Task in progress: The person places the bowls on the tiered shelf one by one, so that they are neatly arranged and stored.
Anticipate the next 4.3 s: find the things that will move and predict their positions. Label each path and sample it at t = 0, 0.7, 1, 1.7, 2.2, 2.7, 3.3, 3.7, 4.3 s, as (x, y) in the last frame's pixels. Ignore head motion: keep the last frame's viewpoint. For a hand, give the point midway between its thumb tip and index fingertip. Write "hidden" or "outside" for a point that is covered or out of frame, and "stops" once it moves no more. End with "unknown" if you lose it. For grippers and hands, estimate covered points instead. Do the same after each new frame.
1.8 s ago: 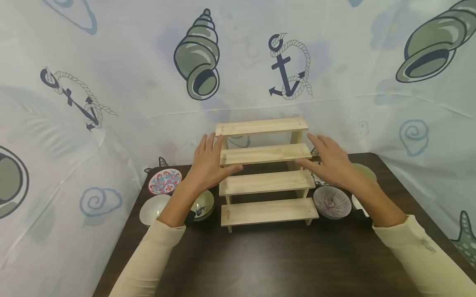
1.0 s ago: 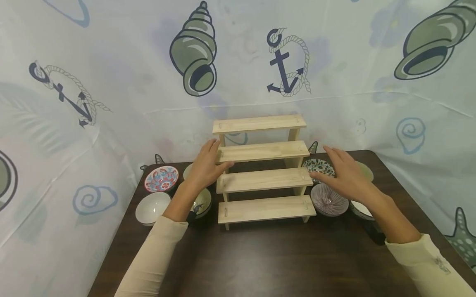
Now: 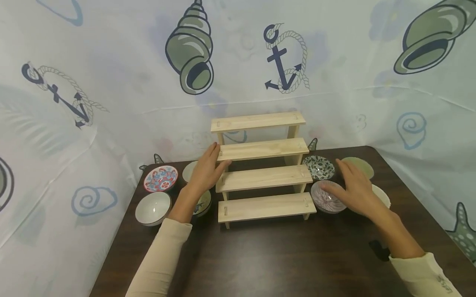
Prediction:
white bowl with dark rim and red motif: (373, 199) (373, 199) (373, 199) (368, 197) (363, 195) (365, 194) (362, 184) (359, 178) (356, 170)
right hand: (322, 172) (337, 183) (347, 186) (358, 195) (358, 195) (363, 193) (362, 181) (361, 174) (358, 165)

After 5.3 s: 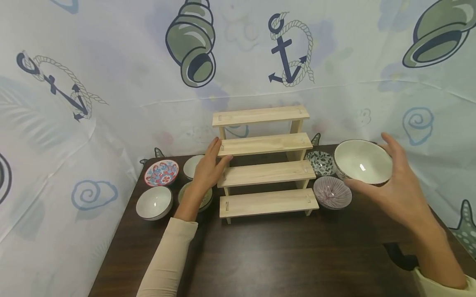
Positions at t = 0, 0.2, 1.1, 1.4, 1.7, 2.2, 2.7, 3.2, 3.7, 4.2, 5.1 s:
white bowl with dark rim and red motif: (362, 163) (359, 161) (339, 152) (330, 151) (322, 147) (308, 140) (294, 136) (282, 132) (277, 127) (272, 123) (265, 113)
right hand: (358, 157) (354, 155) (333, 147) (325, 146) (316, 142) (302, 135) (287, 131) (276, 128) (271, 122) (266, 117) (258, 108)

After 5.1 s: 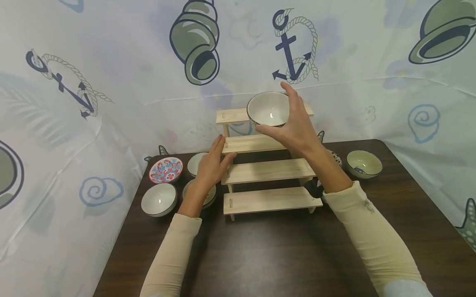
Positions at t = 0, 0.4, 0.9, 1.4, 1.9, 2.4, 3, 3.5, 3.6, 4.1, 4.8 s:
white bowl with dark rim and red motif: (269, 111) (265, 108) (257, 101) (255, 98) (252, 96) (242, 96) (241, 101) (239, 102) (239, 102) (240, 102) (243, 102)
right hand: (262, 105) (258, 102) (250, 97) (248, 93) (243, 91) (235, 91) (232, 94) (230, 93) (231, 93) (233, 93) (246, 98)

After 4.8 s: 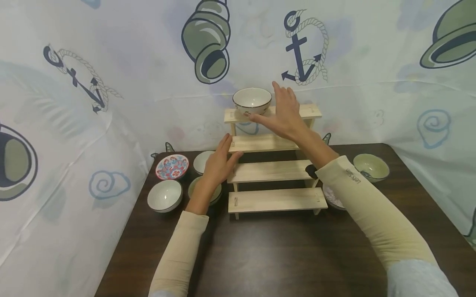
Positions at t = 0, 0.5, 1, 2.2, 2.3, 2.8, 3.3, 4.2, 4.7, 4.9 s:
right hand: (256, 98) (260, 105) (266, 108) (284, 120) (285, 121) (292, 128) (302, 133) (316, 139) (325, 141) (328, 142)

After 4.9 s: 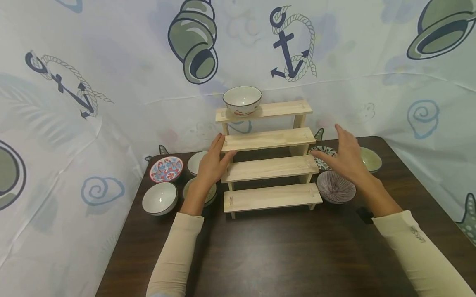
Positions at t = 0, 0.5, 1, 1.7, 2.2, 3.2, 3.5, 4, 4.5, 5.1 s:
right hand: (318, 137) (326, 140) (331, 143) (343, 146) (348, 148) (352, 151) (353, 154) (357, 158) (358, 157) (362, 148)

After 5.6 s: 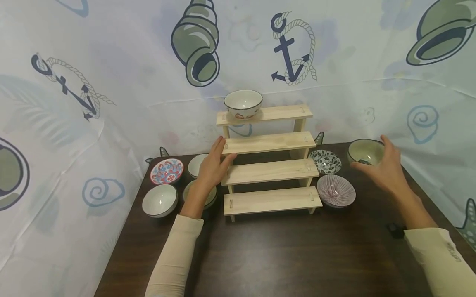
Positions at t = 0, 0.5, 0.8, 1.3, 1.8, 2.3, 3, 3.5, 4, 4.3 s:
green bowl with blue fish design: (367, 153) (367, 151) (367, 147) (363, 143) (360, 141) (355, 138) (344, 132) (338, 127) (331, 118) (330, 115)
right hand: (360, 149) (361, 145) (362, 141) (358, 137) (356, 135) (350, 134) (339, 128) (332, 121) (324, 113) (322, 109)

